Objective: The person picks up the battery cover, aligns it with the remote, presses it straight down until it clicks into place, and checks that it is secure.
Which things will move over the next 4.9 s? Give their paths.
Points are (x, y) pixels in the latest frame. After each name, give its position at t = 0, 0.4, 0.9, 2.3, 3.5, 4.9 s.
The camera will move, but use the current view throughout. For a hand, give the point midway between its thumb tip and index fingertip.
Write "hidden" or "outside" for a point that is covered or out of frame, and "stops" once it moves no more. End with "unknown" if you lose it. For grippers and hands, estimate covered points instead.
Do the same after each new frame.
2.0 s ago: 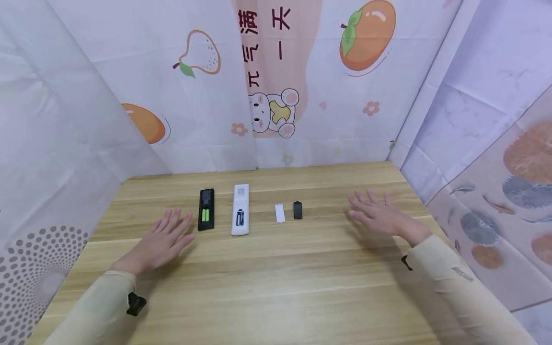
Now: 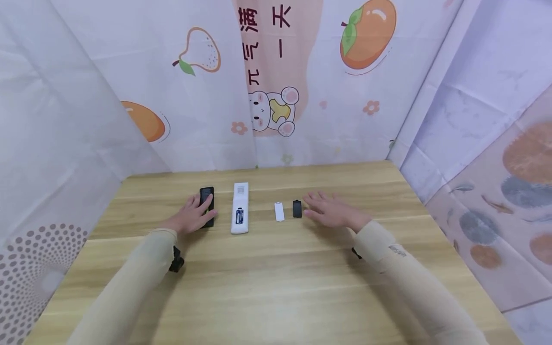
right hand: (303, 205) (288, 204) (293, 204) (300, 201) (300, 204) (294, 204)

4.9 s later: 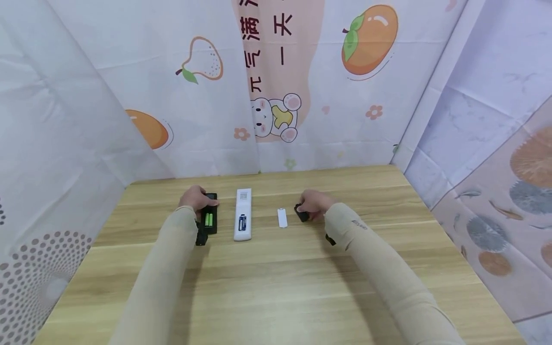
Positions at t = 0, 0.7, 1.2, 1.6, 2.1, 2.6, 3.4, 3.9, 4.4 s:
black battery cover: (302, 213) (299, 210) (297, 208) (297, 207) (293, 206) (289, 204) (276, 199) (270, 200) (264, 201)
right hand: (297, 210) (296, 206) (293, 202) (293, 202) (290, 202) (286, 200) (274, 194) (269, 195) (262, 196)

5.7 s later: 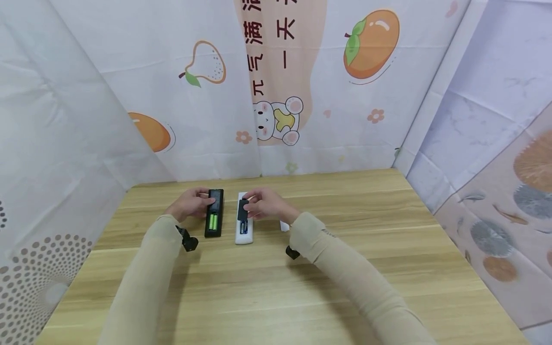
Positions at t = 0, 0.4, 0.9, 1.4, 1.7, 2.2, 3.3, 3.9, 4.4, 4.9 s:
black battery cover: (242, 210) (234, 214) (225, 213) (220, 213) (219, 212) (219, 215) (213, 219) stops
right hand: (240, 205) (231, 209) (222, 208) (217, 208) (216, 208) (215, 211) (209, 214) stops

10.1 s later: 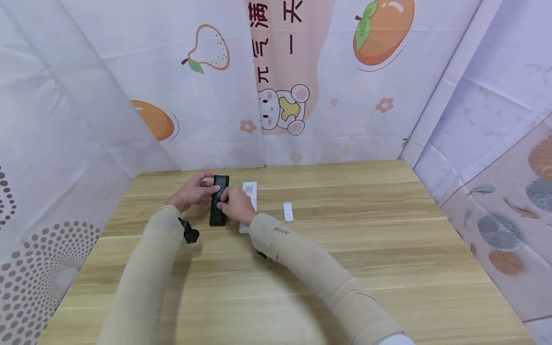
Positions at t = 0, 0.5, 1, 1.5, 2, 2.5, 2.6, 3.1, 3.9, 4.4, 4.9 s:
left hand: (213, 181) (213, 180) (214, 181) (213, 181) (212, 181) (212, 181) (211, 181) (212, 182) (212, 185) (211, 191) (213, 193)

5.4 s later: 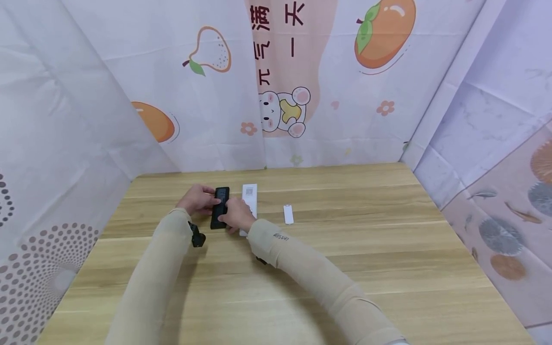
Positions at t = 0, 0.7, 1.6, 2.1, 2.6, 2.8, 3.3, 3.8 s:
left hand: (213, 197) (213, 198) (216, 196) (232, 192) (236, 191) (239, 193) (246, 201) (247, 201)
right hand: (217, 217) (217, 217) (242, 201) (273, 193) (288, 204) (288, 208) (290, 209) (284, 210)

